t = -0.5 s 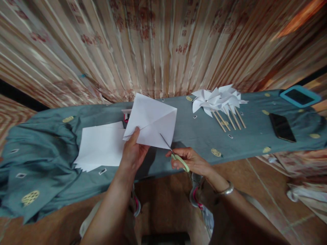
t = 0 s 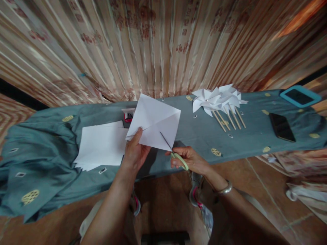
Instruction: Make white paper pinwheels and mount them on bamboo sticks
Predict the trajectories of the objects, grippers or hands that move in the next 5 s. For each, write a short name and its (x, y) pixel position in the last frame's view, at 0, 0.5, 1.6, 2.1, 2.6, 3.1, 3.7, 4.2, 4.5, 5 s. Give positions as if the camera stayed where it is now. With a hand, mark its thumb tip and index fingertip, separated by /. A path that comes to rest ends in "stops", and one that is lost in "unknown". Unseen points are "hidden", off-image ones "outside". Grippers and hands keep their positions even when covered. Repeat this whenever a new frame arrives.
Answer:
creased white paper square: (155, 122) (156, 123) (159, 126) (159, 126) (150, 124) (175, 148) (171, 119) (162, 121) (149, 116) (144, 118)
scissors with light green handles: (173, 152) (174, 151) (175, 151) (175, 151) (196, 143) (196, 136) (194, 121) (185, 122) (178, 129) (170, 148)
left hand: (142, 128)/(142, 123) (144, 129)/(145, 124) (147, 130)/(148, 125) (146, 130)/(147, 124) (135, 129)/(137, 122) (163, 141)/(163, 138) (161, 121)/(169, 119) (160, 123)/(156, 117) (139, 119)/(140, 113) (134, 120)/(135, 114)
right hand: (171, 164)/(167, 160) (171, 163)/(167, 159) (172, 161)/(170, 161) (171, 161)/(168, 160) (193, 152)/(187, 147) (190, 145)/(188, 138) (185, 122)/(187, 122) (175, 127)/(177, 126) (175, 130)/(170, 135) (170, 155)/(165, 156)

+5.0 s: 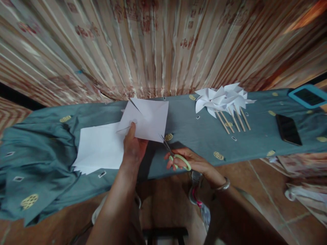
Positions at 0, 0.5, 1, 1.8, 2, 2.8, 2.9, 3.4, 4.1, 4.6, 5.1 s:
creased white paper square: (145, 120) (149, 120) (151, 120) (149, 120) (148, 121) (148, 121) (150, 122) (150, 122) (153, 122) (152, 123) (155, 124)
left hand: (134, 122)/(135, 116) (137, 123)/(138, 117) (140, 124)/(141, 118) (137, 124)/(139, 119) (136, 125)/(138, 119) (138, 126)/(139, 121) (140, 126)/(141, 122) (140, 127)/(141, 123) (155, 132)/(147, 121) (155, 132)/(147, 121) (157, 135)/(151, 129)

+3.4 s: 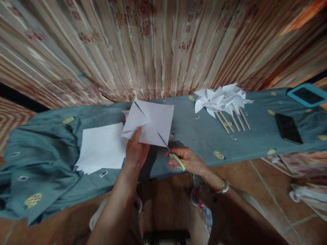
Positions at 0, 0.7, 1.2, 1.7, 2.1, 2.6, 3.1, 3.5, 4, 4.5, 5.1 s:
creased white paper square: (150, 122) (153, 121) (152, 123) (155, 124) (156, 124) (155, 126) (155, 127) (156, 125) (159, 126) (158, 125) (156, 126)
left hand: (141, 127)/(142, 123) (155, 132)/(147, 121) (155, 131)/(147, 121) (157, 134)/(151, 129) (158, 136)/(151, 129) (158, 136)/(150, 129) (159, 136)/(152, 129) (158, 135)/(150, 125) (160, 135)/(154, 127) (160, 135)/(152, 125) (159, 136)/(151, 124)
right hand: (167, 164)/(166, 159) (167, 160)/(167, 157) (166, 160)/(168, 156) (167, 160)/(170, 160) (167, 162)/(168, 160) (167, 161)/(168, 160) (167, 160)/(167, 158) (167, 158)/(168, 159) (166, 157)/(163, 147) (166, 157)/(162, 148) (167, 161)/(163, 149)

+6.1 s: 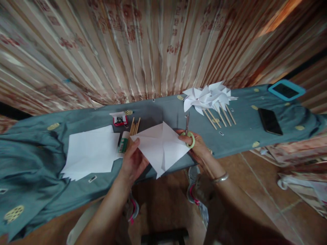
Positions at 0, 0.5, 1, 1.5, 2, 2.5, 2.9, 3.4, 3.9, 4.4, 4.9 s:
creased white paper square: (162, 146) (163, 135) (150, 135) (135, 122) (138, 123) (137, 124) (137, 125) (142, 136) (146, 147) (147, 150) (147, 150)
scissors with light green handles: (186, 131) (186, 133) (172, 137) (157, 156) (156, 152) (157, 153) (158, 154) (162, 160) (168, 174) (168, 179) (169, 180)
left hand: (143, 139)/(147, 135) (126, 133)/(146, 129) (138, 134)/(140, 128) (120, 124)/(124, 116) (124, 124)/(129, 117) (124, 125)/(129, 118) (124, 126)/(129, 119) (148, 144)/(145, 138) (162, 163)/(158, 174) (163, 169)/(161, 173) (163, 168)/(161, 173)
right hand: (178, 137)/(178, 133) (177, 135)/(178, 133) (164, 140)/(167, 144) (155, 158)/(150, 165) (152, 159)/(149, 159) (152, 162)/(150, 160) (152, 163)/(151, 161) (160, 164)/(160, 175) (168, 181)/(161, 184) (169, 186)/(160, 189) (169, 188)/(161, 191)

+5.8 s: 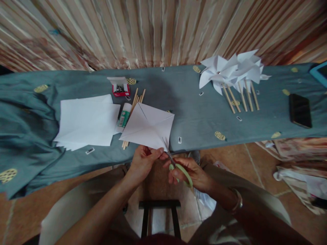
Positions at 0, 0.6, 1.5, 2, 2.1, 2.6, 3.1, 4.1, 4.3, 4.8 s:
creased white paper square: (150, 126) (150, 126) (152, 125) (155, 127) (155, 127) (157, 127) (159, 128) stops
scissors with light green handles: (173, 162) (172, 162) (173, 161) (174, 158) (174, 158) (174, 158) (173, 157) stops
left hand: (167, 148)/(164, 153) (167, 148)/(165, 154) (168, 148)/(164, 154) (171, 153)/(165, 159) (171, 152)/(165, 160) (171, 153)/(164, 156) (174, 155)/(164, 156) (174, 156)/(164, 156) (174, 155)/(164, 157) (170, 150)/(164, 157)
right hand: (170, 171)/(164, 171) (168, 172)/(165, 172) (171, 169)/(167, 172) (169, 168)/(168, 170) (168, 170)/(167, 170) (168, 169)/(167, 170) (166, 167)/(168, 170) (166, 165)/(165, 169) (166, 165)/(165, 168) (166, 162)/(168, 169)

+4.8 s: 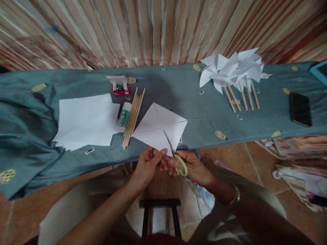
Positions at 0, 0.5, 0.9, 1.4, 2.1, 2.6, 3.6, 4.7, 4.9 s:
left hand: (171, 149)/(165, 157) (165, 146)/(169, 168) (165, 145)/(168, 167) (164, 147)/(168, 169) (162, 145)/(165, 167) (164, 147)/(165, 166) stops

